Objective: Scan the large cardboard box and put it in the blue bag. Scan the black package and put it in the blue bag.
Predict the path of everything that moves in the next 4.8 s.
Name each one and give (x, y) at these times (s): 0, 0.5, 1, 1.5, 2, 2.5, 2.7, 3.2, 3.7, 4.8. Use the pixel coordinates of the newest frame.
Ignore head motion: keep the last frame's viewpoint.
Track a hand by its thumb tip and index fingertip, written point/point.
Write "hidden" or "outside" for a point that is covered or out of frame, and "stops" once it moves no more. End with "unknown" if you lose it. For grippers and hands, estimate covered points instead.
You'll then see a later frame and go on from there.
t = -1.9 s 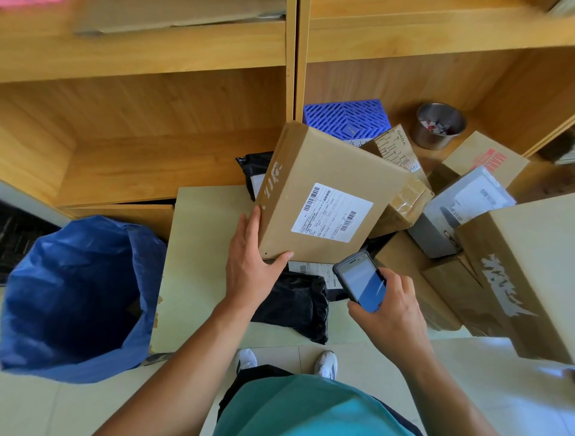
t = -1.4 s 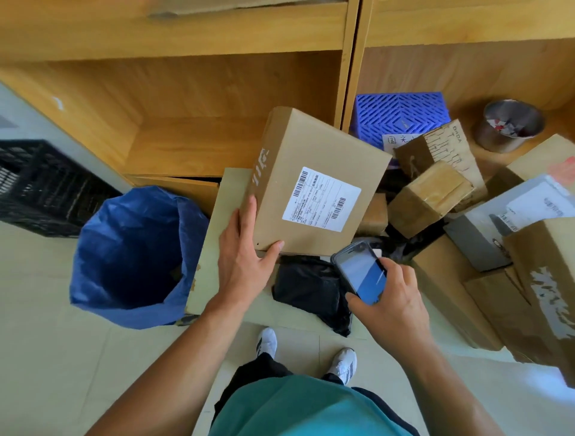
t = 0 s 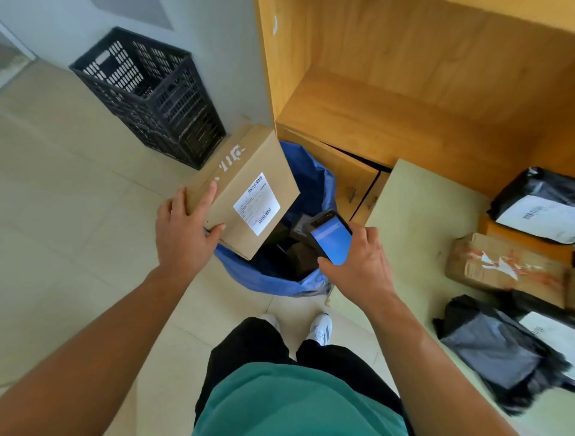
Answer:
handheld scanner phone: (331, 237) (337, 243) (308, 244) (315, 250) (444, 323) (554, 435) outside outside outside outside
large cardboard box with white label: (247, 191) (274, 203) (270, 244) stops
black plastic package: (499, 351) (499, 351) (499, 351) (499, 351) (499, 351) (501, 350) (492, 349) (506, 342) (444, 327) (438, 342)
left hand: (222, 226)/(210, 182) (254, 213)/(251, 183) (244, 228)/(238, 201) (263, 224)/(266, 197) (380, 261)/(392, 228) (485, 345)/(502, 308) (491, 347)/(494, 311) (478, 314)/(495, 323) (414, 345)/(429, 353) (412, 346)/(452, 308)
right hand: (322, 257)/(351, 225) (325, 262)/(354, 236) (297, 261)/(325, 236) (299, 268)/(333, 245) (425, 341)/(473, 326) outside outside outside outside outside

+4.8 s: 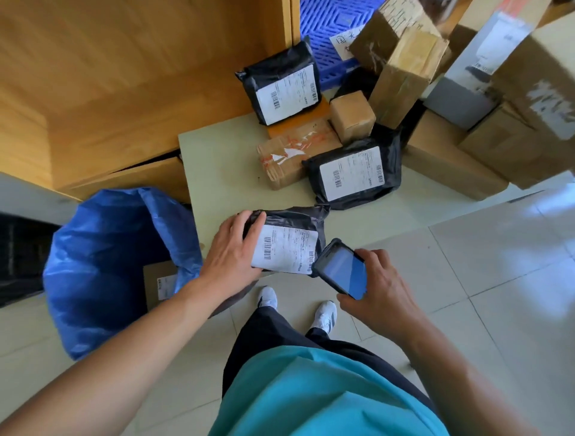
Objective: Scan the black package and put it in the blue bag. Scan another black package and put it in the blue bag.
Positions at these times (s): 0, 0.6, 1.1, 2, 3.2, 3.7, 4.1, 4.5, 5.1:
handheld scanner phone: (342, 269) (243, 262) (128, 282) (109, 292) (372, 275) (385, 190) (392, 145) (397, 112) (434, 143)
black plastic package: (286, 243) (222, 236) (124, 262) (104, 285) hidden hidden hidden hidden hidden
left hand: (261, 265)/(258, 215) (184, 266)/(184, 214) (83, 298)/(68, 247) (73, 315)/(63, 269) (117, 261)/(119, 212) unknown
right hand: (339, 296)/(355, 251) (250, 294)/(255, 243) (132, 311)/(140, 260) (104, 321)/(122, 272) (341, 329)/(382, 228) unknown

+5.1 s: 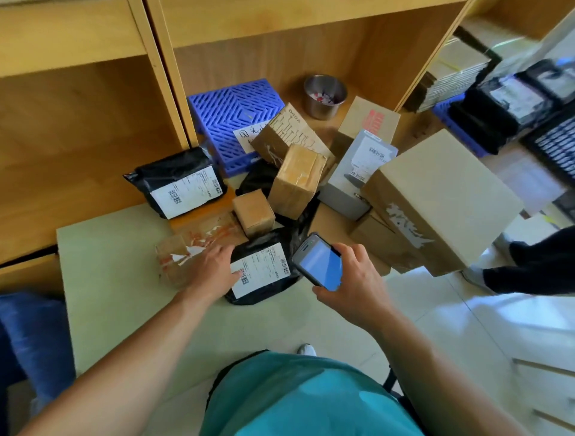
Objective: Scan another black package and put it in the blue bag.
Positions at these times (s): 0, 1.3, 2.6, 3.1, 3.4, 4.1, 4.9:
handheld scanner phone: (318, 262) (326, 287) outside outside outside outside (199, 311)
black plastic package: (261, 268) (244, 267) outside outside outside outside hidden
left hand: (241, 272)/(232, 245) (209, 261)/(209, 258) outside outside outside outside (97, 352)/(98, 330)
right hand: (312, 287)/(332, 242) (332, 312)/(340, 273) outside/(59, 433) outside outside outside (189, 347)/(220, 292)

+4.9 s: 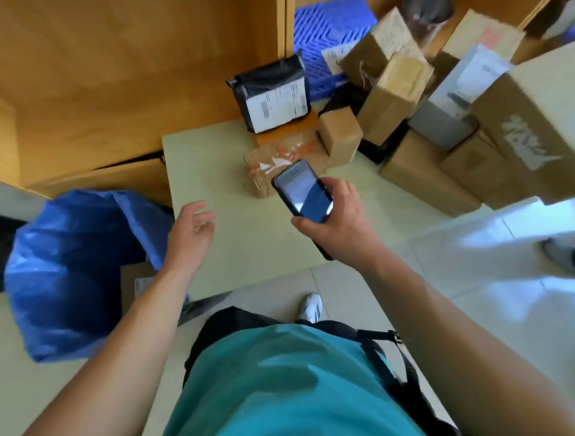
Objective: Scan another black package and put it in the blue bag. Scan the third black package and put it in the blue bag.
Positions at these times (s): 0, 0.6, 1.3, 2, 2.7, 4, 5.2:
handheld scanner phone: (303, 191) (327, 180) (324, 165) (331, 170) (340, 203) (135, 286) (73, 298)
black plastic package: (272, 95) (272, 95) (271, 90) (281, 95) (284, 154) (50, 278) (40, 309)
left hand: (208, 225)/(209, 206) (241, 164)/(242, 148) (257, 113)/(243, 70) (250, 88)/(249, 87) (252, 148)/(247, 149) (1, 300)/outside (2, 317)/outside
right hand: (294, 218)/(320, 180) (316, 194)/(339, 173) (310, 180)/(339, 160) (318, 189)/(348, 163) (340, 231)/(355, 186) (138, 318)/(151, 259) (69, 332)/(91, 275)

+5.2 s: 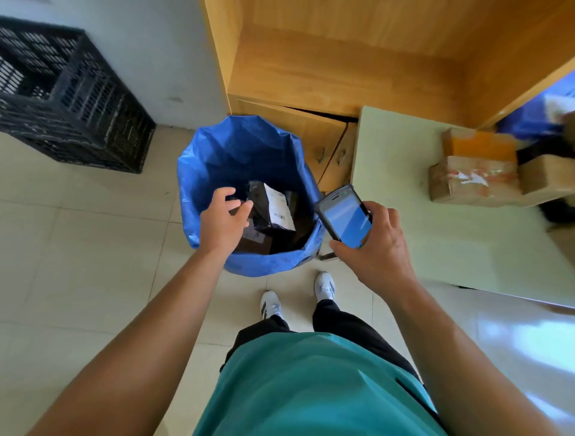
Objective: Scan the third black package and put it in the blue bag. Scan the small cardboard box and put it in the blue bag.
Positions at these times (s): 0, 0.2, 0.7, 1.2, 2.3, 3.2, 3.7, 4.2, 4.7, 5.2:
handheld scanner phone: (345, 217) (357, 226) (496, 261) outside outside outside outside outside outside (482, 246)
small cardboard box with red-printed tape: (474, 181) (474, 181) (474, 181) (474, 181) (459, 185) (454, 205) (455, 200) (463, 210) (424, 224) (344, 204)
left hand: (249, 201)/(237, 192) (269, 206)/(258, 191) (400, 226)/(390, 200) (565, 245)/(563, 215) (472, 207)/(504, 177) (484, 218)/(510, 184) (512, 189)/(527, 183) (550, 216)/(554, 206) (518, 241)/(525, 227) (385, 216)/(392, 196)
right hand: (334, 242)/(364, 204) (346, 250)/(378, 214) (483, 283)/(520, 253) outside outside outside outside outside outside (481, 274)/(489, 231)

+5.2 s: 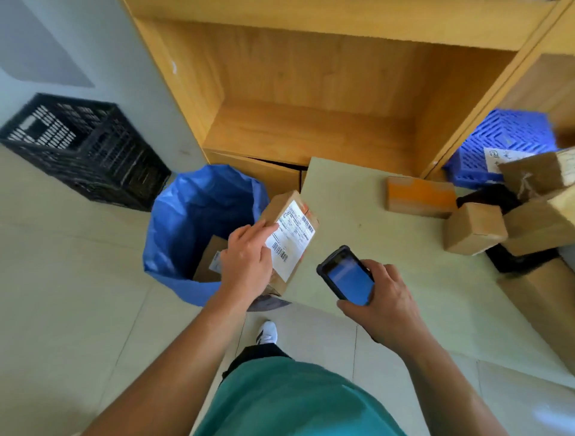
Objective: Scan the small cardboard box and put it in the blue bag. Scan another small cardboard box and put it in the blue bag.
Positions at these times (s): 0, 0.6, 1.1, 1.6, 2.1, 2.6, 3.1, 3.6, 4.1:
handheld scanner phone: (347, 276) (272, 243) (312, 244) (448, 272) (551, 297) outside (572, 307) (544, 299) (514, 297)
small cardboard box with red-printed tape: (286, 241) (204, 210) (238, 226) stops
small cube-shaped cardboard box: (474, 228) (474, 228) (474, 228) (474, 228) (474, 228) (474, 236) (471, 241) (469, 237) (436, 250)
left hand: (259, 243)/(272, 227) (165, 207)/(171, 195) (234, 233)/(233, 213) (373, 240)/(372, 206) (495, 242)/(510, 203) (501, 252)/(504, 206) (479, 254)/(505, 217) (452, 244)/(500, 202) (421, 256)/(464, 216)
right hand: (340, 302)/(359, 263) (263, 263)/(286, 233) (300, 264)/(328, 235) (438, 290)/(466, 264) (539, 314)/(574, 293) (568, 324)/outside (556, 323)/outside (536, 323)/(565, 294) (508, 324)/(533, 288)

